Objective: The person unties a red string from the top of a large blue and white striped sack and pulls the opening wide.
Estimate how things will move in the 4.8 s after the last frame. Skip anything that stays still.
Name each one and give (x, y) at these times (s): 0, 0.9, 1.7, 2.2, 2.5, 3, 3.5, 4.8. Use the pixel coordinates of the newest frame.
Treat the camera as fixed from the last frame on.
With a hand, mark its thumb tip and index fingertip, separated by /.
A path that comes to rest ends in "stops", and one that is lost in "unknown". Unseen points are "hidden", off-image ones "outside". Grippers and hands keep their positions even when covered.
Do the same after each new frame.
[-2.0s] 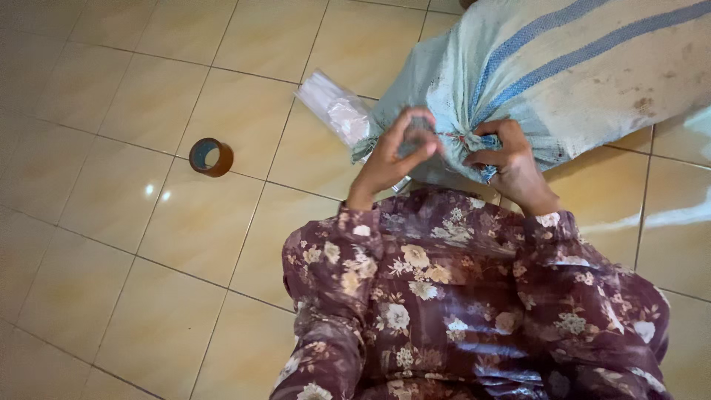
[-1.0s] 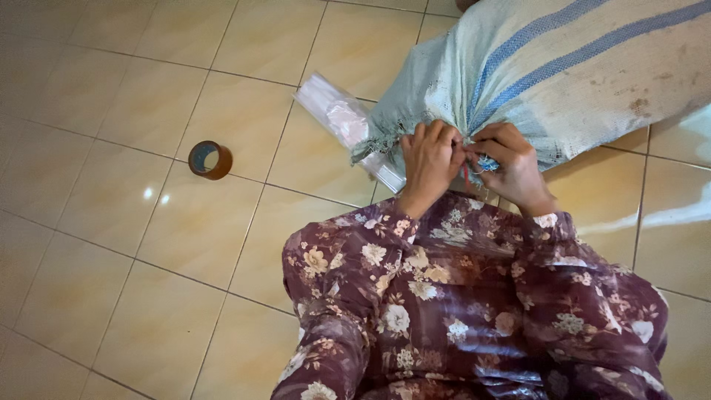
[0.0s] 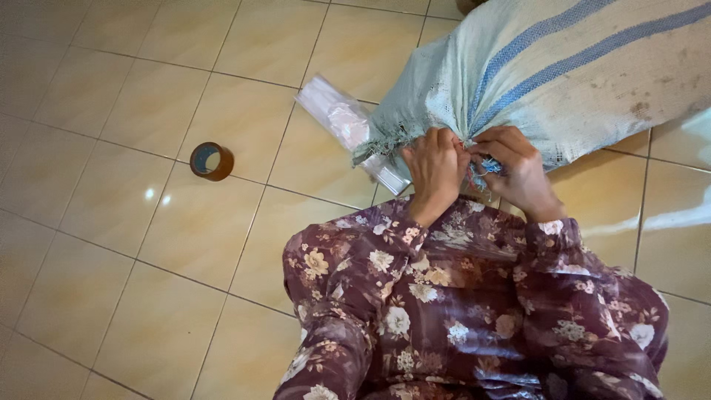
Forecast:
red string: (468, 161) (469, 155) (468, 154) (469, 138) (474, 135) (486, 134) (486, 136) (490, 131)
left hand: (464, 150)/(455, 142) (443, 147)/(439, 141) (457, 145)/(455, 139) (457, 139)/(457, 136) (457, 137)/(459, 133) (468, 143)/(463, 139) stops
right hand: (476, 158)/(472, 146) (482, 155)/(479, 147) (480, 146)/(472, 137) (469, 161)/(483, 143) (489, 148)/(484, 130) (496, 141)/(487, 123) (490, 141)/(484, 127) (505, 134)/(496, 119)

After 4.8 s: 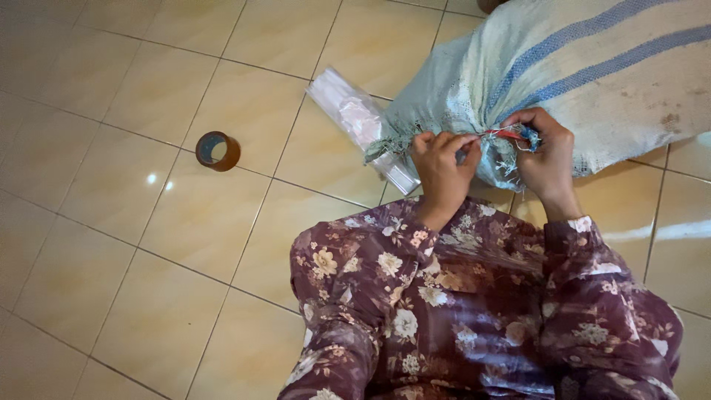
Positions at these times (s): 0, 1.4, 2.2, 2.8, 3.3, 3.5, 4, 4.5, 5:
blue and white striped sack: (559, 87) (562, 86) (557, 88) (545, 96) (536, 102) stops
red string: (503, 133) (503, 138) (433, 142) (399, 144) (401, 143) (400, 144) (408, 141) (415, 144) (406, 141)
left hand: (478, 147)/(476, 140) (482, 142)/(476, 139) (408, 156)/(405, 118) (386, 137)/(383, 140) (389, 140)/(387, 147) (391, 141)/(390, 149) (394, 138)/(388, 143) (397, 137)/(389, 138) (393, 129)/(389, 128)
right hand: (518, 138)/(510, 121) (516, 143)/(507, 129) (449, 151)/(441, 129) (422, 154)/(417, 147) (413, 139)/(418, 139) (406, 151)/(407, 143) (409, 147)/(412, 146) (420, 144)/(419, 144) (417, 149)/(414, 152)

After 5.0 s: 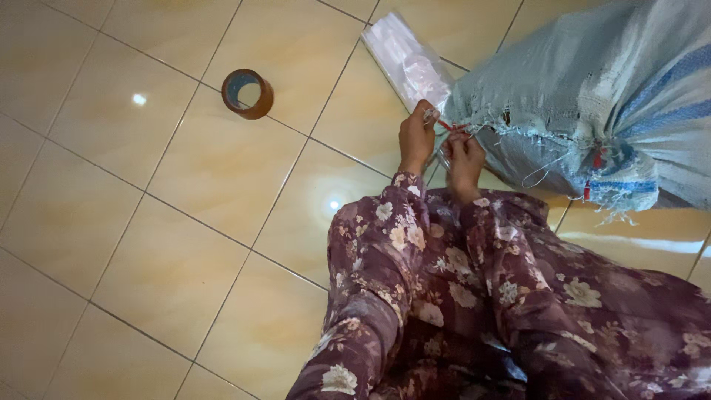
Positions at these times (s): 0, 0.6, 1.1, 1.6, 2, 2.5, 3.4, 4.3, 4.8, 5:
left hand: (437, 112)/(432, 110) (436, 113)/(431, 113) (436, 116)/(431, 114) (445, 132)/(455, 119) (449, 132)/(451, 125) (447, 133)/(452, 126) (440, 137)/(453, 123) (444, 130)/(449, 125) (443, 135)/(451, 123) (439, 140)/(451, 122)
right hand: (456, 137)/(453, 139) (457, 156)/(455, 172) (458, 139)/(456, 138) (459, 134)/(459, 130) (456, 138)/(458, 139) (454, 136)/(451, 138) (451, 139)/(453, 136) (451, 143)/(452, 147) (451, 142)/(451, 141) (456, 147)/(454, 146)

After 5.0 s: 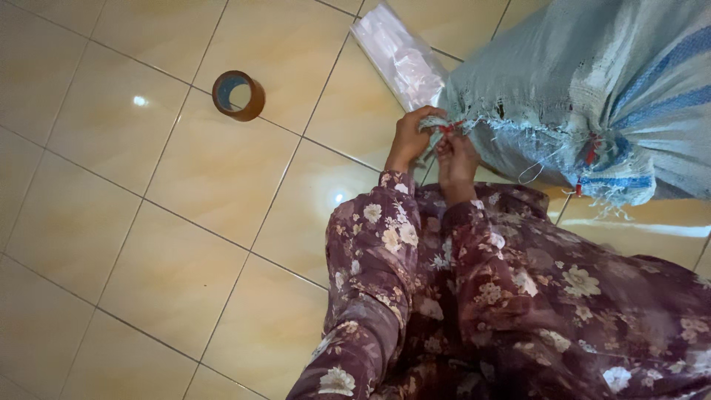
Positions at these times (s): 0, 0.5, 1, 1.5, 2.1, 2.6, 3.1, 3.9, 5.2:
red string: (449, 129) (450, 128) (448, 128) (448, 129) (447, 130) (450, 130) (452, 128) (443, 138) (454, 112)
left hand: (433, 131)/(444, 112) (429, 127)/(438, 116) (427, 127)/(438, 118) (432, 125)/(437, 117) (433, 126)/(436, 120) (432, 126)/(435, 118) (433, 127)/(434, 119) (422, 125)/(425, 117) (423, 128)/(424, 118)
right hand: (451, 136)/(449, 135) (456, 135)/(457, 134) (449, 135)/(447, 136) (450, 136)/(451, 131) (452, 136)/(454, 133) (451, 138)/(451, 136) (454, 138)/(462, 135) (449, 127)/(445, 130) (447, 122)/(449, 129)

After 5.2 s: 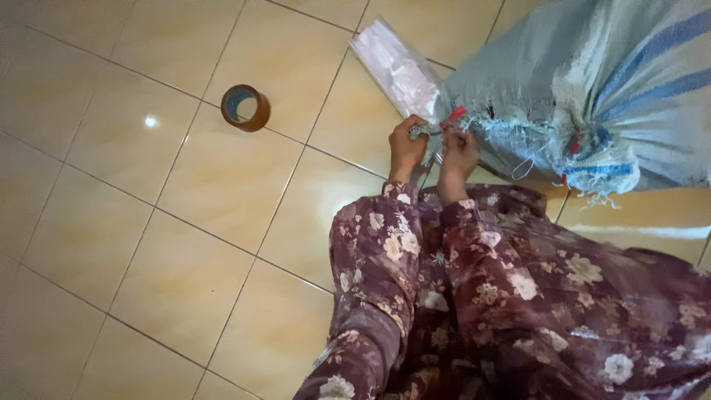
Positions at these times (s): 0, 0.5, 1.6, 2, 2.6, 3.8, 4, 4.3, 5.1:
blue and white striped sack: (587, 92) (587, 90) (586, 92) (585, 90) (586, 90) (593, 88) (592, 89) (593, 89) (602, 84)
red string: (453, 117) (464, 131) (458, 128) (454, 132) (457, 138) (456, 136) (456, 136) (454, 137) (443, 159)
left hand: (424, 133)/(424, 123) (418, 130)/(420, 119) (448, 130)/(454, 115) (445, 125)/(453, 119) (454, 131)/(455, 123) (451, 133)/(451, 126) (451, 132)/(447, 124) (449, 138)/(449, 129) (439, 120)/(432, 109)
right hand: (447, 127)/(450, 133) (478, 141)/(465, 135) (468, 128)/(466, 125) (465, 132)/(465, 131) (464, 137)/(461, 134) stops

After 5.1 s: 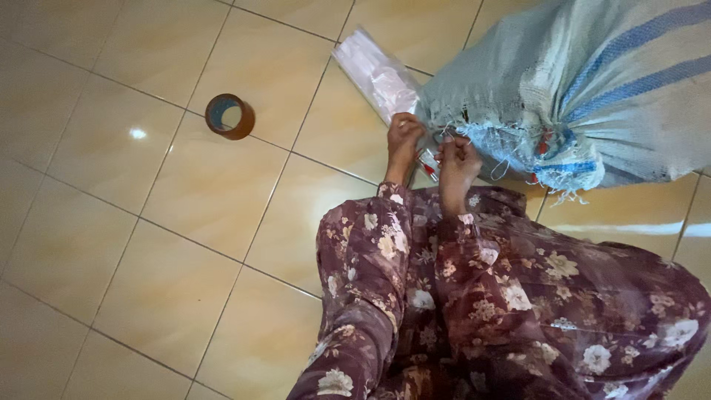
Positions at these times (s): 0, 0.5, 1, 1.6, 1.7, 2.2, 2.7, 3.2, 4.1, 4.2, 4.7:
blue and white striped sack: (573, 91) (571, 92) (574, 94) (567, 95) (567, 95) (565, 98) (562, 97) (561, 95) (561, 96) (559, 94) (555, 101)
red string: (428, 164) (423, 134) (412, 130) (394, 124) (402, 123) (358, 149) (363, 174) (374, 169) (360, 182) (349, 160) (350, 172)
left hand: (423, 127)/(416, 116) (418, 134)/(416, 128) (393, 123)/(391, 120) (368, 122)/(384, 126) (367, 122)/(379, 118) (339, 138)/(322, 135) (422, 126)/(417, 122) (410, 130)/(408, 131) (385, 141)/(386, 137) (380, 132)/(379, 115) (403, 184)/(399, 181)
right hand: (449, 140)/(445, 143) (449, 141)/(444, 143) (443, 143)/(440, 144) (443, 148)/(442, 144) (447, 148)/(442, 145) (439, 145)/(437, 137) (432, 153)/(428, 147) (430, 152)/(433, 147) (423, 139)/(419, 146) (422, 138)/(417, 145) (431, 151)/(425, 148)

